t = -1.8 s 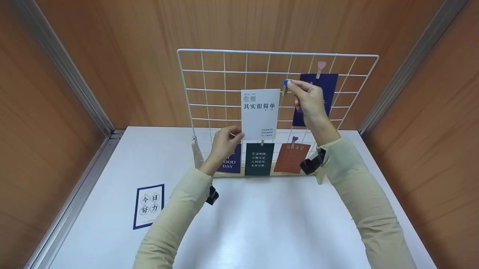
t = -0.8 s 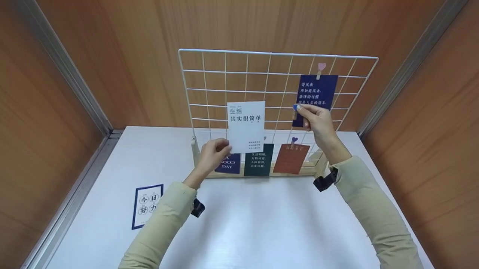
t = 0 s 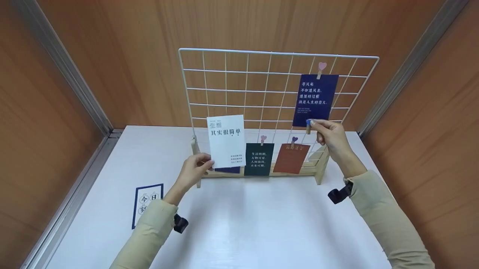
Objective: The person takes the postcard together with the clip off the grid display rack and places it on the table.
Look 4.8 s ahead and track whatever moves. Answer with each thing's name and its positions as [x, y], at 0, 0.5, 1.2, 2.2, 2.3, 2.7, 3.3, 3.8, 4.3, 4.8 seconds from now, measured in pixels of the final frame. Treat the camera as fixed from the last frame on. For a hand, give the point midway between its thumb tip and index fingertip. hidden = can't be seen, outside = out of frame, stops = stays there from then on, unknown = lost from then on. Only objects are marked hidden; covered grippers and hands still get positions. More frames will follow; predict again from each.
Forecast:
white postcard with Chinese text: [226, 141] [223, 152] [215, 158] [189, 168] [186, 169] [178, 176] [173, 182] [174, 187] [176, 191] [177, 193]
wooden clip with blue heart: [308, 126] [314, 137] [319, 147] [332, 159] [333, 161] [337, 165] [343, 172] [346, 178] [349, 185] [351, 194]
left hand: [211, 161] [207, 171] [200, 179] [176, 189] [173, 191] [164, 196] [158, 203] [158, 207] [161, 210] [162, 211]
right hand: [307, 123] [313, 134] [318, 144] [332, 157] [333, 158] [336, 163] [341, 170] [344, 176] [347, 183] [350, 192]

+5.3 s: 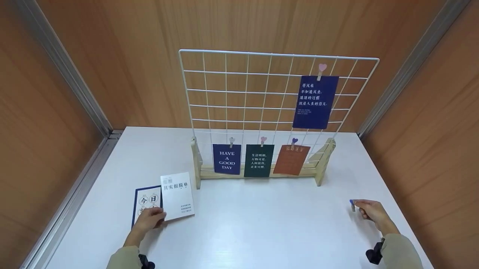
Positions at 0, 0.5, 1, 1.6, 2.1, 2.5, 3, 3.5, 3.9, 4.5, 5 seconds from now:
left hand: [162, 215] [162, 217] [162, 217] [161, 217] [166, 205] [175, 195] [188, 188] [194, 184] [201, 182] [216, 178] [227, 174]
right hand: [350, 202] [352, 209] [351, 213] [350, 210] [353, 207] [353, 198] [350, 191] [346, 183] [340, 178] [333, 172] [333, 167]

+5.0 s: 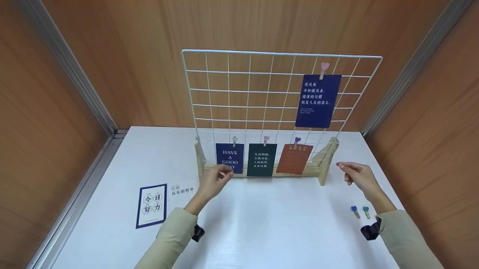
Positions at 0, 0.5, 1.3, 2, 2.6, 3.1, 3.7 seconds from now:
left hand: [229, 173] [242, 163] [262, 150] [274, 141] [282, 133] [286, 129] [291, 124]
right hand: [336, 166] [336, 156] [336, 138] [336, 124] [333, 104] [330, 92] [329, 72]

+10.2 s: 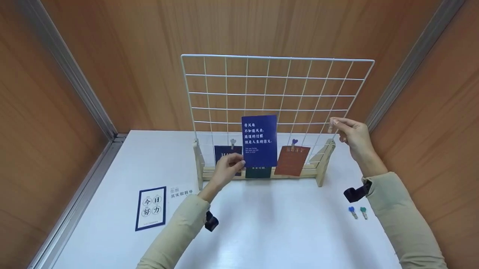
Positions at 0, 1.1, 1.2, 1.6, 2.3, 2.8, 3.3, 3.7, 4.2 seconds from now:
navy postcard with Chinese text: [260, 141] [245, 155] [245, 158] [243, 166] [236, 176] [232, 188] [230, 194] [226, 199] [218, 203]
wooden clip with pink heart: [332, 126] [330, 146] [330, 147] [329, 153] [330, 164] [330, 175] [329, 180] [331, 186] [334, 193]
left hand: [241, 161] [229, 177] [228, 179] [226, 186] [221, 196] [217, 208] [215, 213] [211, 218] [203, 221]
right hand: [329, 121] [328, 141] [327, 142] [326, 149] [326, 161] [327, 172] [326, 177] [327, 182] [330, 189]

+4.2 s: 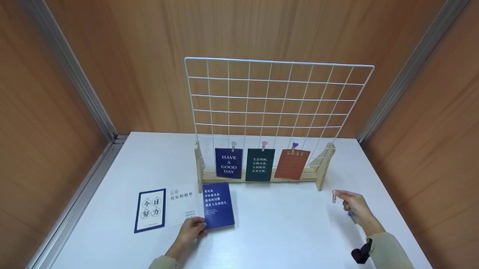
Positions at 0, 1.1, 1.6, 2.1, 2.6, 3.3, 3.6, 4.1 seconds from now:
wooden clip with pink heart: [334, 197] [342, 213] [344, 218] [344, 218] [341, 218] [341, 218] [341, 218] hidden
left hand: [203, 224] [200, 227] [200, 227] [197, 227] [196, 227] [200, 210] [206, 205] [212, 197]
right hand: [330, 193] [338, 209] [339, 214] [340, 215] [342, 215] [336, 196] [327, 188] [313, 181]

